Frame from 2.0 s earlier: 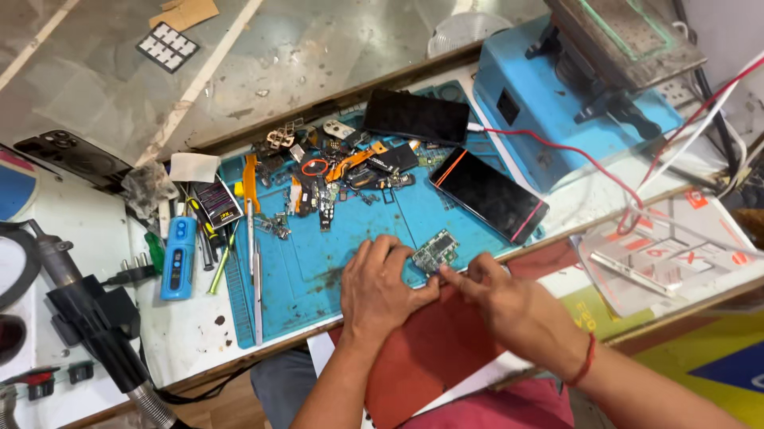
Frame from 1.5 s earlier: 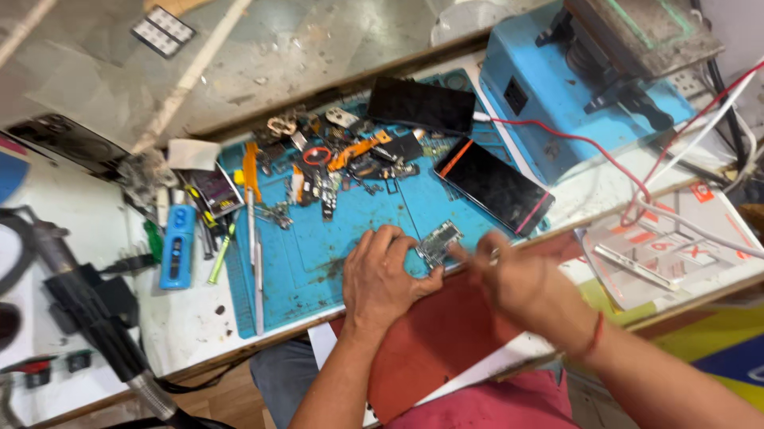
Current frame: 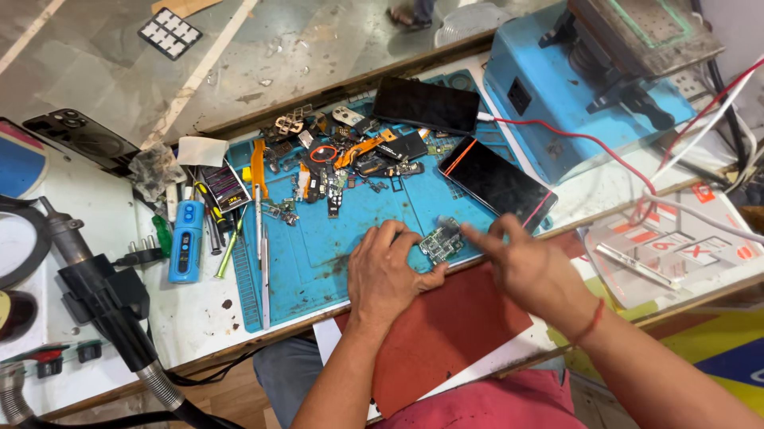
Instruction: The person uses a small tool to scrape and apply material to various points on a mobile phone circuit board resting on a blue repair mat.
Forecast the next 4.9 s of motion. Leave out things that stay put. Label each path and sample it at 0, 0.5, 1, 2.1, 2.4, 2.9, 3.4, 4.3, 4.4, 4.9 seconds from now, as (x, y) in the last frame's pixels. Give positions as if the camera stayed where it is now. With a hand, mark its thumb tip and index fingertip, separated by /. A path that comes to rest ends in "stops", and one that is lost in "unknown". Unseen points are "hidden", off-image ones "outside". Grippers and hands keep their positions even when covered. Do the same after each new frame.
purple toothbrush: (457, 226) (465, 227) (475, 228) (457, 248) (458, 223) (464, 245) (444, 234) (454, 264) (464, 234) (466, 244)
right hand: (487, 264)/(461, 233) (493, 272)/(469, 235) (506, 272)/(476, 234) (487, 278)/(457, 250) (494, 266)/(461, 233) (502, 279)/(467, 252) (484, 272)/(459, 247) (496, 283)/(463, 258) (500, 274)/(473, 244) (502, 271)/(469, 240)

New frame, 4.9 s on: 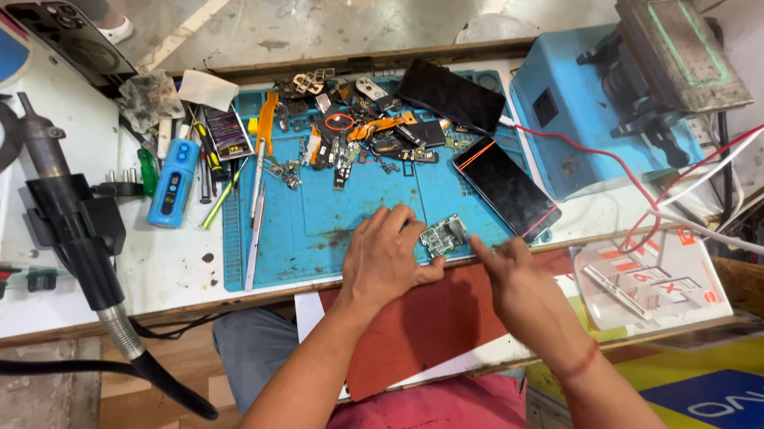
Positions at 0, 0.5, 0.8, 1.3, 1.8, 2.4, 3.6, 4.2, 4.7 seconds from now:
small green circuit board: (443, 236) (445, 232) (445, 235) (445, 233) (446, 231) stops
purple toothbrush: (466, 236) (455, 248) (469, 231) (467, 233) (458, 225) (435, 223) (446, 242) (443, 236) (446, 245)
left hand: (438, 257)/(421, 228) (440, 255)/(426, 226) (439, 258)/(425, 228) (435, 252)/(426, 220) (435, 253)/(419, 219) (437, 261)/(437, 246) (432, 247)/(423, 219) (435, 241)/(426, 221) (440, 248)/(433, 213)
right hand: (496, 269)/(470, 233) (479, 284)/(463, 245) (491, 280)/(469, 238) (492, 279)/(468, 235) (485, 270)/(459, 226) (479, 266)/(449, 225) (480, 277)/(459, 241) (477, 286)/(456, 239) (475, 279)/(458, 240)

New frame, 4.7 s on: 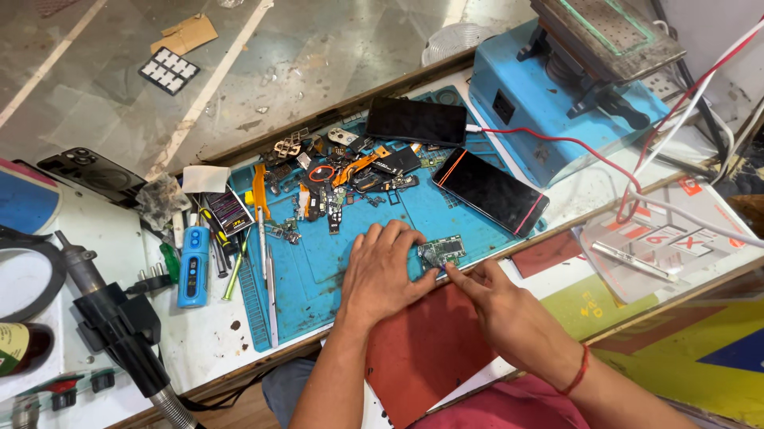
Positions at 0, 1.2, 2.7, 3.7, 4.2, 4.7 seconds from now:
purple toothbrush: (441, 267) (435, 235) (459, 243) (448, 236) (451, 236) (440, 240)
left hand: (434, 272)/(420, 240) (432, 278)/(408, 250) stops
right hand: (476, 294)/(450, 260) (471, 280)/(443, 237) (489, 286)/(461, 251) (483, 279)/(450, 241) (480, 277)/(453, 243) (469, 284)/(446, 248)

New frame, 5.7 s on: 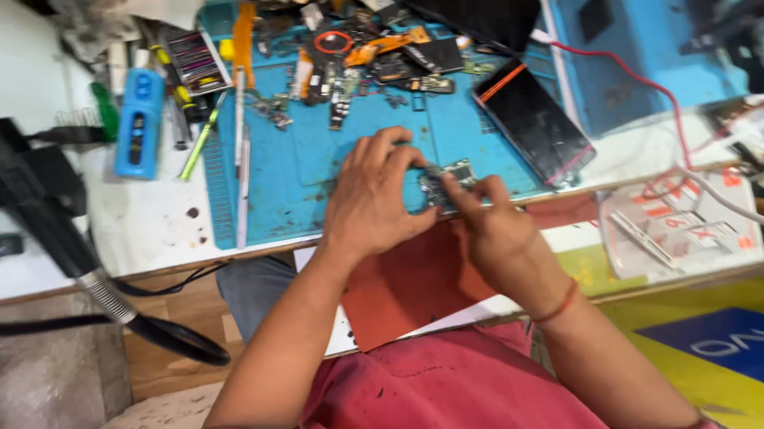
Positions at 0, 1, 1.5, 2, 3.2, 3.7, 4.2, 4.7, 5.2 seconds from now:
small green circuit board: (448, 186) (446, 175) (449, 175) (452, 179) (453, 181) (451, 169) (445, 174) (438, 167) (440, 170)
purple toothbrush: (439, 175) (457, 174) (455, 188) (439, 197) (460, 210) (401, 239) (395, 205) (416, 190) (424, 187)
left hand: (431, 214)/(415, 168) (434, 206)/(417, 167) (437, 208)/(420, 168) (435, 207)/(420, 169) (437, 209)/(414, 124) (401, 255)/(416, 224) (391, 231)/(379, 213) (393, 214)/(414, 187) (406, 205)/(419, 186)
right hand: (475, 232)/(453, 192) (481, 214)/(467, 170) (492, 220)/(469, 178) (474, 228)/(453, 189) (491, 248)/(466, 203) (418, 260)/(414, 242) (461, 183)/(468, 147) (466, 183)/(464, 144) (470, 186)/(483, 120)

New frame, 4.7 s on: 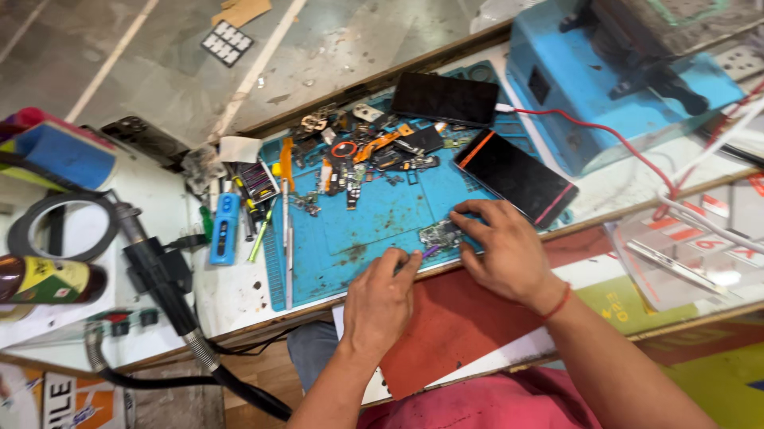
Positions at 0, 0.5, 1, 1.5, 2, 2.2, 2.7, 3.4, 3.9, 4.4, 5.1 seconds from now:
purple toothbrush: (421, 256) (427, 253) (433, 237) (421, 253) (419, 256) (414, 252) (423, 259) (413, 259) (426, 262) (430, 258) (419, 258)
left hand: (406, 277)/(419, 254) (414, 269)/(423, 252) (421, 253)/(427, 240) (410, 272)/(420, 254) (402, 280)/(412, 256) (399, 281)/(406, 255) (407, 283)/(415, 260) (399, 281)/(406, 260) (412, 284)/(419, 263) (414, 283)/(422, 260) (402, 286)/(410, 260)
right hand: (462, 245)/(452, 215) (466, 248)/(460, 195) (466, 249)/(465, 195) (463, 248)/(457, 201) (462, 251)/(452, 212) stops

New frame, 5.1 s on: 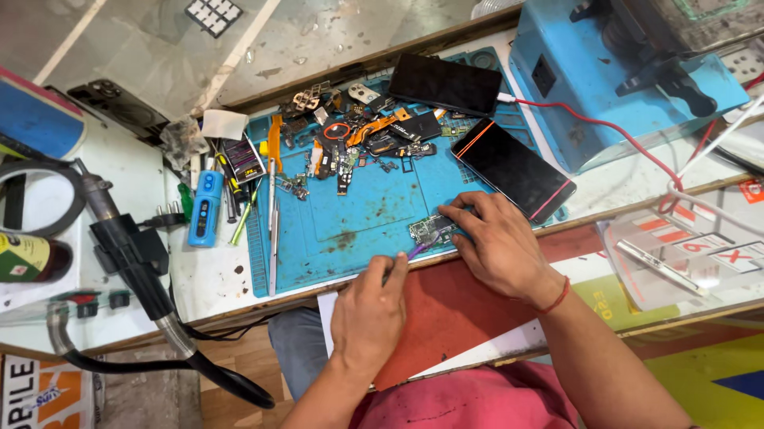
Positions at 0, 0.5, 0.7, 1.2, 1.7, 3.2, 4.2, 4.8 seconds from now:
left hand: (393, 281)/(402, 255) (397, 281)/(405, 256) (397, 278)/(403, 253) (399, 279)/(405, 256) (394, 274)/(400, 251) (391, 264)/(393, 250) (390, 276)/(395, 253) (397, 278)/(406, 253)

